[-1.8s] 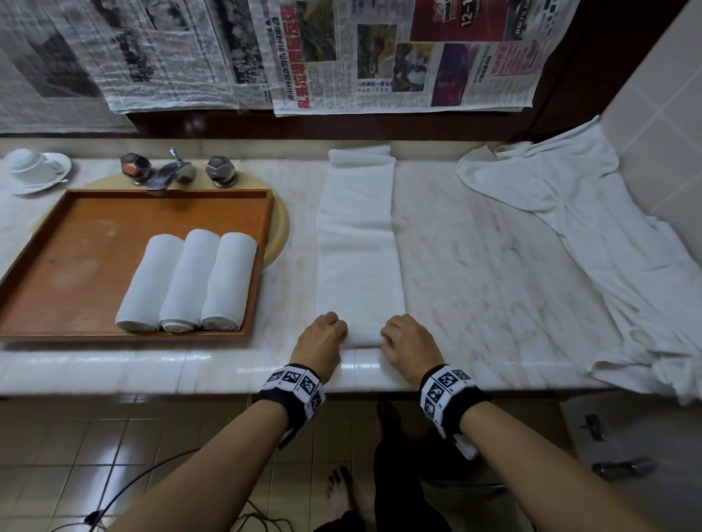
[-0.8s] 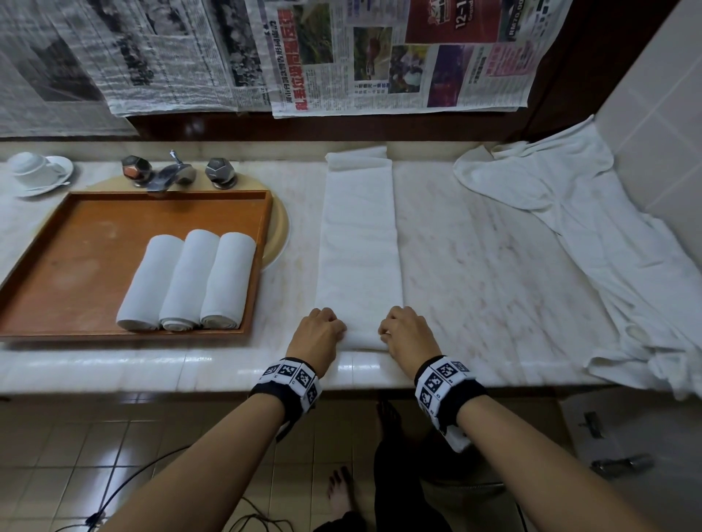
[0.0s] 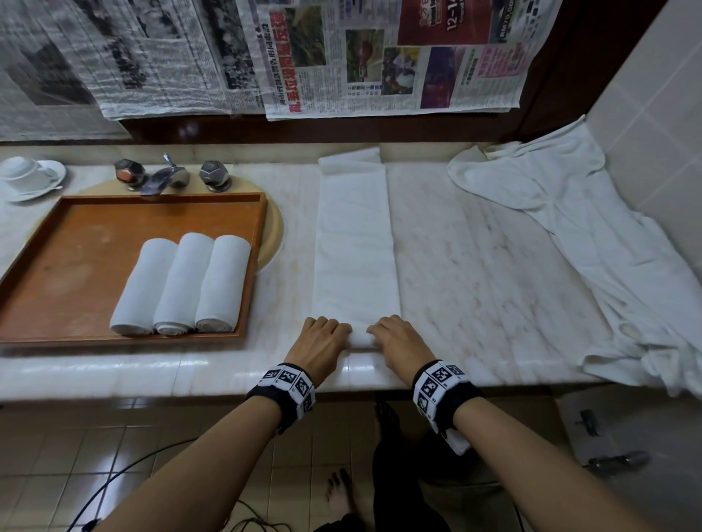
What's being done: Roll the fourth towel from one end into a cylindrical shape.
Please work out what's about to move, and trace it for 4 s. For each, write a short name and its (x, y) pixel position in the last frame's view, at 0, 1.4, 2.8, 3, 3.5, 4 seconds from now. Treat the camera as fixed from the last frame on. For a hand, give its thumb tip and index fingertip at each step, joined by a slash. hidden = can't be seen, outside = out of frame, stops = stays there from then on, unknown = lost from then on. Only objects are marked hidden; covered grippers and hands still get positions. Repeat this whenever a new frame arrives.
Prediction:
left hand: (334, 360)/(343, 345) (345, 347)/(352, 340) (344, 339)/(361, 324) (346, 345)/(362, 330) (351, 345)/(365, 328) (350, 342)/(365, 319)
right hand: (387, 344)/(371, 335) (381, 341)/(363, 329) (382, 344)/(370, 320) (384, 353)/(372, 326) (388, 349)/(374, 328) (383, 338)/(372, 318)

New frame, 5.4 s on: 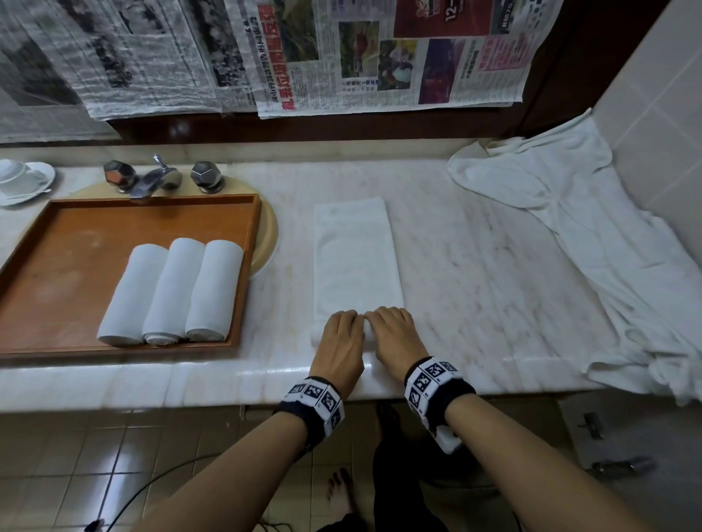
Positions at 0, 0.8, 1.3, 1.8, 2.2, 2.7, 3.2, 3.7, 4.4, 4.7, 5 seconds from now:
white hand towel: (358, 276) (355, 284) (350, 291) (353, 288) (351, 284) (350, 302) (354, 291) (353, 289) (355, 273) (359, 268) (360, 263)
left hand: (349, 351)/(359, 331) (345, 350)/(355, 328) (348, 352)/(356, 324) (343, 342)/(355, 318) (345, 316)/(353, 305) (346, 352)/(354, 325) (343, 330)/(353, 306) (345, 318)/(349, 292) (349, 306)/(350, 268) (361, 288)/(351, 249) (365, 279)/(352, 245)
right hand: (383, 342)/(367, 327) (380, 346)/(370, 324) (378, 333)/(365, 320) (376, 336)/(362, 314) (379, 337)/(366, 314) (373, 345)/(364, 320) (370, 318)/(363, 307) (375, 328)/(369, 295) (363, 289)/(363, 262) (372, 305)/(371, 251) (364, 278)/(370, 246)

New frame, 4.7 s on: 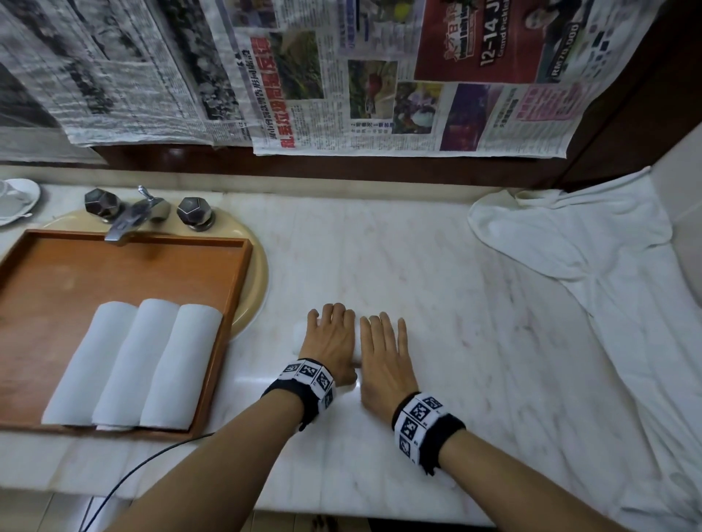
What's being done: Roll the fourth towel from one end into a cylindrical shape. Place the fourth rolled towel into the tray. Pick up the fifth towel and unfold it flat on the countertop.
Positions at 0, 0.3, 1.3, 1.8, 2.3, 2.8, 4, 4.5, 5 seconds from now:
white hand towel: (353, 340) (355, 333) (34, 344) (63, 358) (64, 356) stops
white hand towel: hidden hidden hidden hidden hidden hidden outside outside (682, 117)
left hand: (352, 366)/(346, 317) (358, 355)/(349, 310) (56, 327)/(46, 342) (74, 330)/(66, 351) (69, 328)/(57, 349) (59, 305)/(56, 296) outside unknown
right hand: (363, 388)/(368, 324) (357, 356)/(368, 313) (164, 349)/(215, 318) (175, 351)/(221, 326) (178, 350)/(223, 328) (182, 318)/(203, 317) outside unknown

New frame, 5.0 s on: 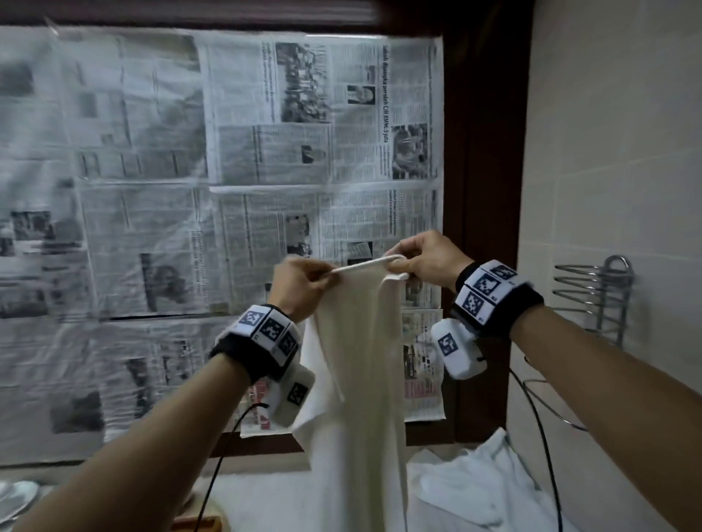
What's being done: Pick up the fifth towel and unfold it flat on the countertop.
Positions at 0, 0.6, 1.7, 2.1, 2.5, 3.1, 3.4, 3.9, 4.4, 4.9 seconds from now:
white hand towel: (356, 406) (346, 388) outside outside outside outside outside outside outside outside
left hand: (338, 275)/(338, 275) (250, 271)/(244, 283) (275, 380)/(276, 389) outside outside outside outside outside outside outside
right hand: (387, 266)/(385, 263) (427, 229)/(434, 240) (403, 378)/(407, 389) outside outside outside outside outside outside outside

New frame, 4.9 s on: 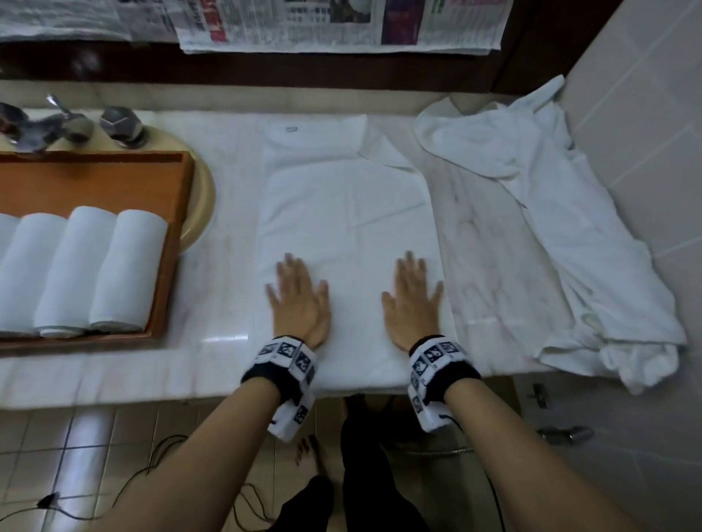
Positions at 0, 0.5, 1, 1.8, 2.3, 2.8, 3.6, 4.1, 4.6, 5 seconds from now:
white hand towel: (353, 258) (355, 259) (358, 255) (355, 241) (350, 228) (354, 226) (349, 235) (353, 258) stops
left hand: (331, 285)/(310, 261) (354, 238)/(337, 218) (345, 204)/(334, 185) (333, 176)/(316, 163) (325, 163)/(319, 148) (353, 149)/(343, 137) (336, 167)/(327, 152) (347, 220)/(337, 201) (348, 264)/(338, 240) (336, 283)/(325, 259)
right hand: (381, 291)/(394, 261) (362, 243)/(367, 216) (369, 213)/(375, 188) (386, 164)/(399, 146) (369, 170)/(375, 146) (355, 161)/(360, 138) (350, 191)/(353, 166) (350, 259)/(350, 227) (360, 281)/(360, 250) (368, 295)/(370, 262)

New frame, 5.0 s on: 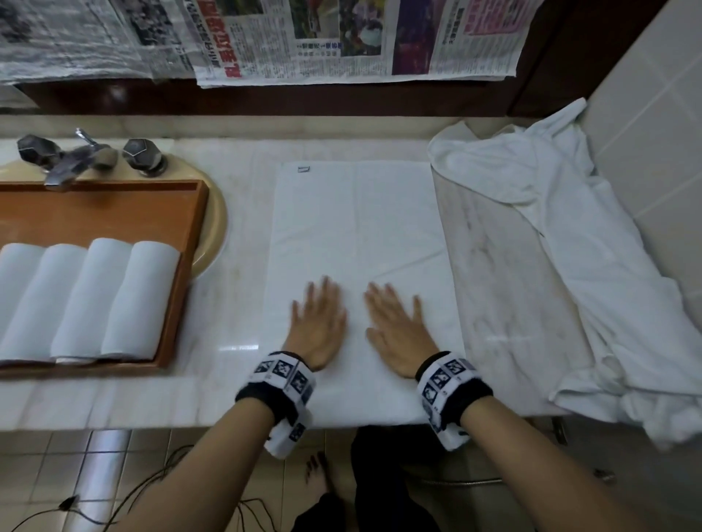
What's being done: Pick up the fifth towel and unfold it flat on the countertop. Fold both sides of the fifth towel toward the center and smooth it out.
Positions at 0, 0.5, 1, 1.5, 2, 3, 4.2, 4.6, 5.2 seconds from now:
white hand towel: (361, 294) (362, 297) (361, 292) (360, 299) (360, 282) (354, 285) (322, 284) (312, 286) (313, 284)
left hand: (341, 315)/(331, 288) (351, 348)/(343, 317) (299, 341)/(283, 312) (313, 267)/(297, 247) (325, 222)/(316, 204) (343, 198)/(336, 206) (288, 235)/(295, 247) (277, 231)/(277, 247) (265, 228)/(267, 237)
right hand: (373, 328)/(376, 293) (352, 369)/(352, 331) (426, 349)/(448, 322) (395, 277)/(413, 251) (380, 225)/(384, 201) (362, 153)/(356, 151) (308, 145)/(309, 149) (313, 170)/(298, 168) (302, 160)/(297, 164)

